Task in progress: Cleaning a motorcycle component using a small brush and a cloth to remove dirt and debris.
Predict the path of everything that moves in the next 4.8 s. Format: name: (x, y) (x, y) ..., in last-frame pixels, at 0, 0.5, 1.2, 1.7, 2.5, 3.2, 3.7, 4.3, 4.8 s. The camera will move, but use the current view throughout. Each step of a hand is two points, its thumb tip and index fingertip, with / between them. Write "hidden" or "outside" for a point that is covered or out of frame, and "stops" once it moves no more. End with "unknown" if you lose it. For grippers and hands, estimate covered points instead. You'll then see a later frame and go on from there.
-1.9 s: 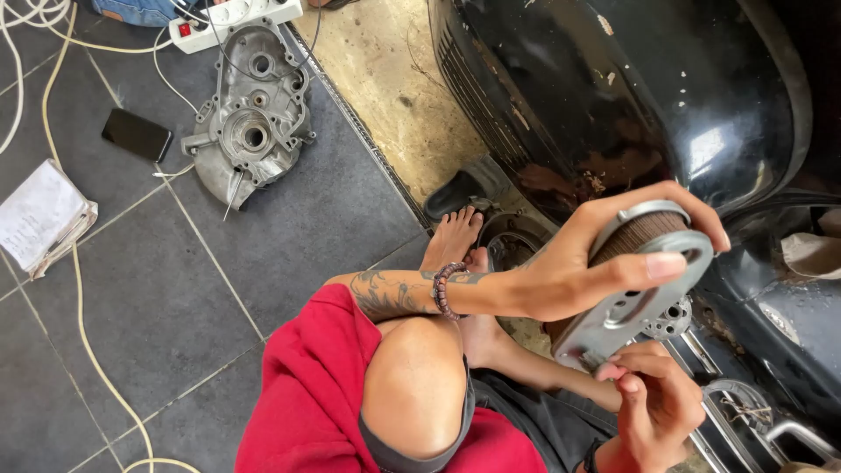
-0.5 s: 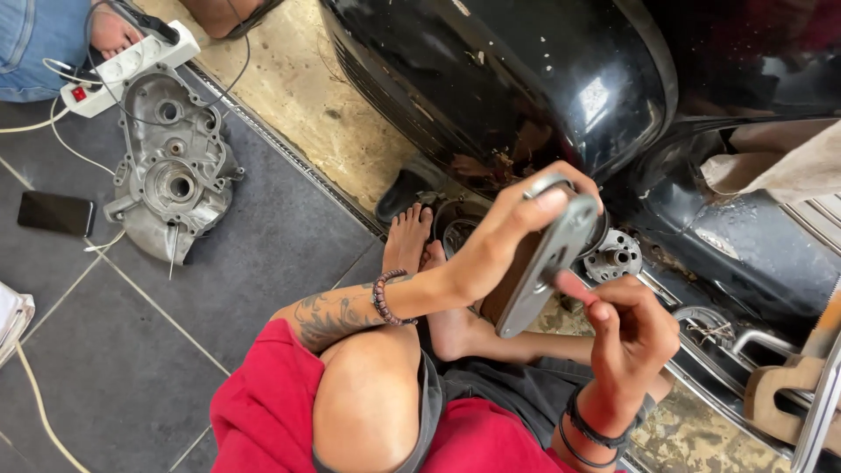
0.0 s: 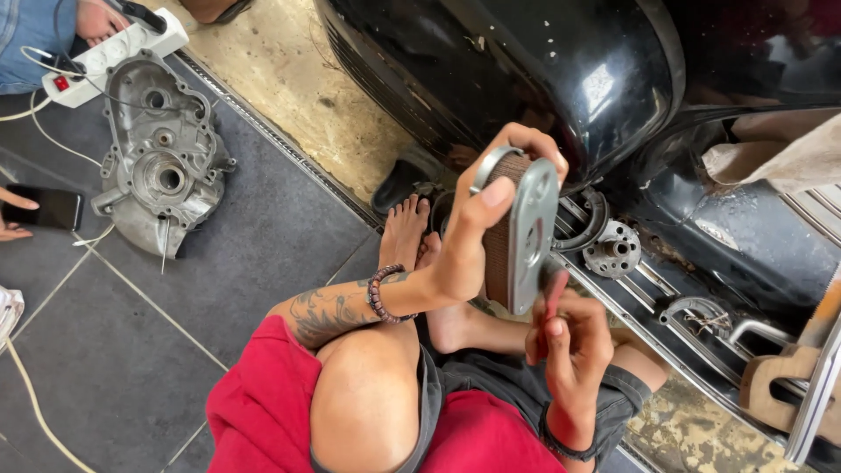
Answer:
oval metal air filter: (520, 234) (540, 258) (529, 260) (536, 263) (558, 281) (537, 269) (534, 256) (526, 259) (528, 267)
red toothbrush: (552, 300) (579, 293) (558, 298) (565, 296) (615, 291) (576, 287) (568, 278) (559, 292) (554, 308)
left hand: (505, 192)/(556, 163) (531, 234)/(583, 210) (533, 231)/(571, 211) (546, 230)/(580, 215) (567, 265)/(589, 245) (549, 233)/(585, 213) (540, 208)/(583, 202) (520, 238)/(570, 216) (528, 246)/(577, 230)
right hand: (553, 317)/(554, 312) (563, 330)/(587, 312) (545, 323)/(563, 311) (550, 331)/(570, 317) (589, 319)/(616, 311) (559, 319)/(588, 309) (558, 305)/(584, 295) (551, 323)/(571, 308) (555, 340)/(567, 325)

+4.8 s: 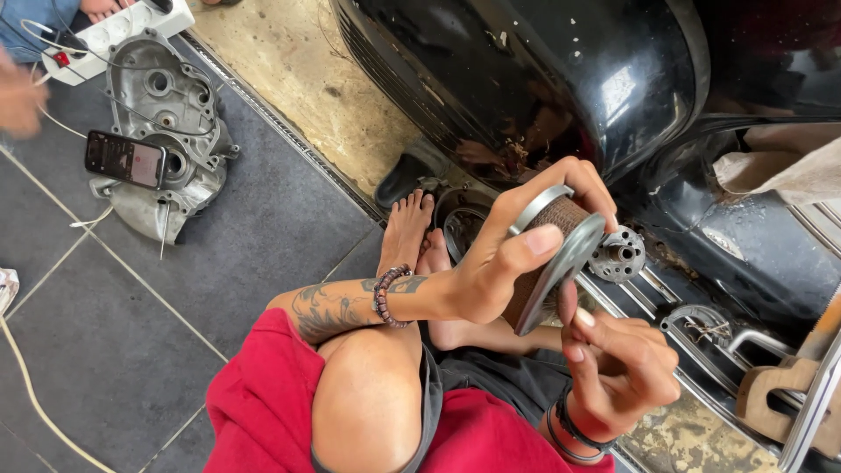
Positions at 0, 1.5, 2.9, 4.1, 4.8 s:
oval metal air filter: (552, 260) (569, 278) (533, 232) (538, 260) (543, 265)
red toothbrush: (568, 305) (645, 282) (655, 311) (601, 342) (599, 334)
left hand: (556, 238)/(604, 225) (574, 257)/(624, 247) (525, 238)/(555, 146) (546, 309)/(560, 186) (554, 318)/(568, 193)
right hand: (567, 337)/(580, 323) (649, 274)/(661, 295) (666, 321)/(663, 304) (576, 351)/(621, 335) (574, 336)/(624, 322)

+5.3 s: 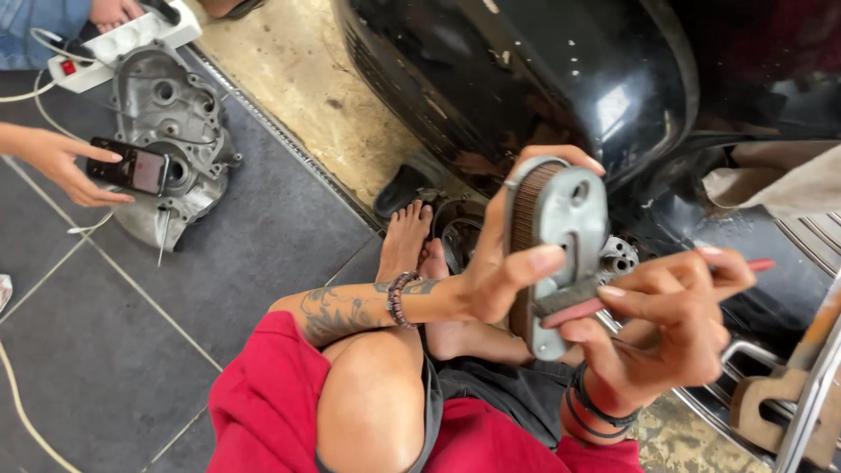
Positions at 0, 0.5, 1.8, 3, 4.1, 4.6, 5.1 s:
oval metal air filter: (556, 250) (558, 254) (544, 270) (558, 266) (548, 276) (550, 253) (577, 267)
red toothbrush: (598, 302) (606, 306) (567, 314) (548, 346) (556, 341) (556, 340) (575, 333)
left hand: (551, 261)/(590, 166) (561, 266)/(589, 172) (513, 290)/(576, 210) (571, 329)/(561, 257) (557, 319)/(582, 216) (539, 280)/(587, 195) (571, 263)/(627, 204)
right hand: (548, 311)/(607, 303) (556, 314)/(615, 309) (566, 325)/(586, 326) (548, 344)/(573, 351) (559, 343)/(580, 347) (554, 349)/(575, 346) (576, 338)/(596, 335)

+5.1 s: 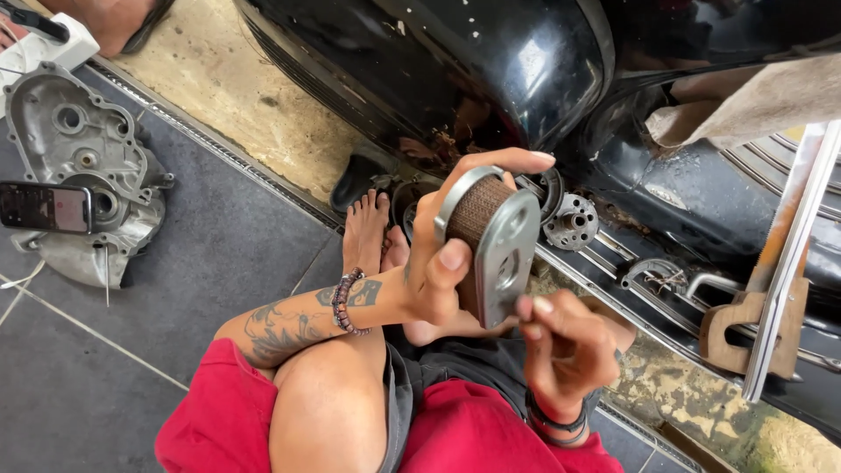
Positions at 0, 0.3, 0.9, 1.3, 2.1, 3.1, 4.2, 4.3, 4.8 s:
oval metal air filter: (493, 247) (489, 262) (500, 251) (540, 276) (544, 289) (545, 293) (557, 274) (555, 273) (573, 266)
red toothbrush: (523, 307) (534, 289) (541, 284) (587, 277) (568, 312) (572, 312) (604, 295) (606, 295) (591, 310)
left hand: (481, 245)/(535, 172) (464, 269)/(538, 177) (420, 235)/(428, 184) (539, 250)/(603, 203) (554, 268)/(611, 219) (556, 272)/(611, 222) (554, 276)/(601, 215) (557, 278)/(602, 216) (572, 288)/(597, 216)
right hand: (527, 312)/(541, 305) (534, 300)/(553, 300) (544, 290)/(562, 288) (587, 282)/(622, 284) (567, 295)/(584, 314) (574, 295)/(592, 311) (611, 310)/(626, 293) (616, 311)/(627, 293) (592, 308)/(644, 293)

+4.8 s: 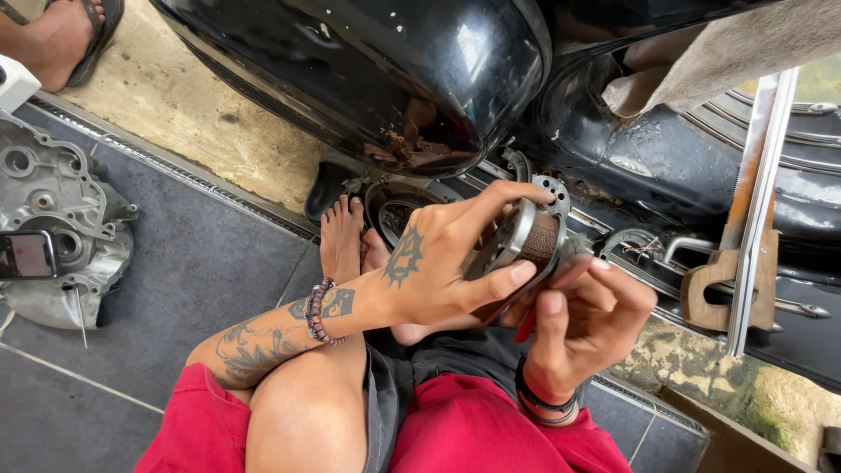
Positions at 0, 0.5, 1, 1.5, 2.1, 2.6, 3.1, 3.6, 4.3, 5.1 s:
oval metal air filter: (523, 252) (500, 265) (499, 265) (502, 265) (503, 272) (495, 265) (483, 284) (484, 280) (480, 279) (475, 291)
red toothbrush: (552, 292) (552, 312) (538, 315) (527, 319) (542, 322) (502, 343) (521, 294) (465, 352) (456, 355) (558, 268)
left hand: (523, 274)/(541, 199) (514, 277)/(490, 224) (525, 283)/(486, 222) (524, 282)/(491, 220) (528, 294)/(495, 231) (515, 275)/(489, 216) (509, 230)/(517, 219) (510, 222)/(527, 225) (505, 220)/(523, 224) (506, 257)/(525, 236)
right hand: (553, 290)/(600, 269) (562, 324)/(596, 291) (545, 332)/(568, 303) (531, 336)/(551, 307) (557, 337)/(582, 294) (506, 362)/(523, 335) (520, 296)/(531, 307) (491, 348)/(482, 333) (508, 390)/(466, 352) (565, 270)/(579, 266)

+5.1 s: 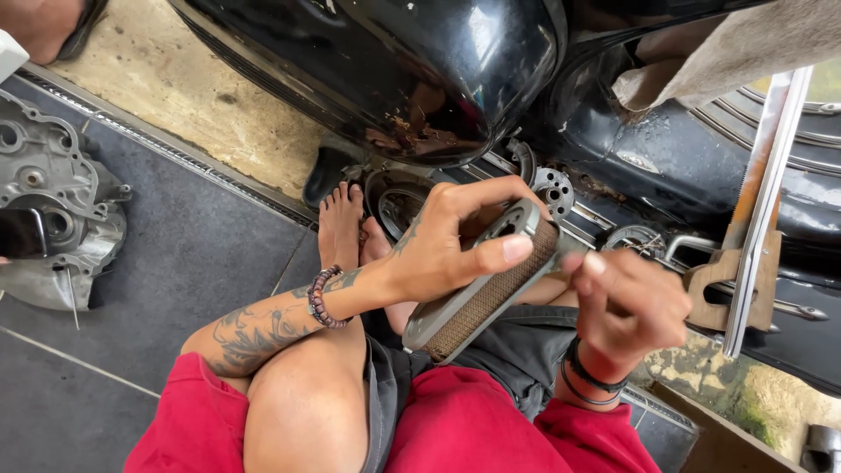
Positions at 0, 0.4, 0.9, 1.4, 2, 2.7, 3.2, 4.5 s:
oval metal air filter: (484, 282) (483, 251) (468, 210) (490, 226) (550, 359) outside (504, 404) (596, 205)
red toothbrush: (568, 261) (522, 298) (492, 306) (529, 282) (591, 411) outside (614, 451) (725, 172)
left hand: (518, 249)/(537, 227) (486, 187)/(559, 177) (441, 120)/(535, 106) (487, 156)/(557, 172) (637, 345)/(584, 254) outside/(629, 472) (564, 366)/(569, 361) (603, 149)/(627, 104)
right hand: (574, 264)/(590, 260) (544, 298)/(541, 293) (512, 309)/(505, 295) (543, 295)/(540, 276) (598, 413)/(626, 429) outside (623, 455)/(679, 431) (750, 171)/(766, 151)

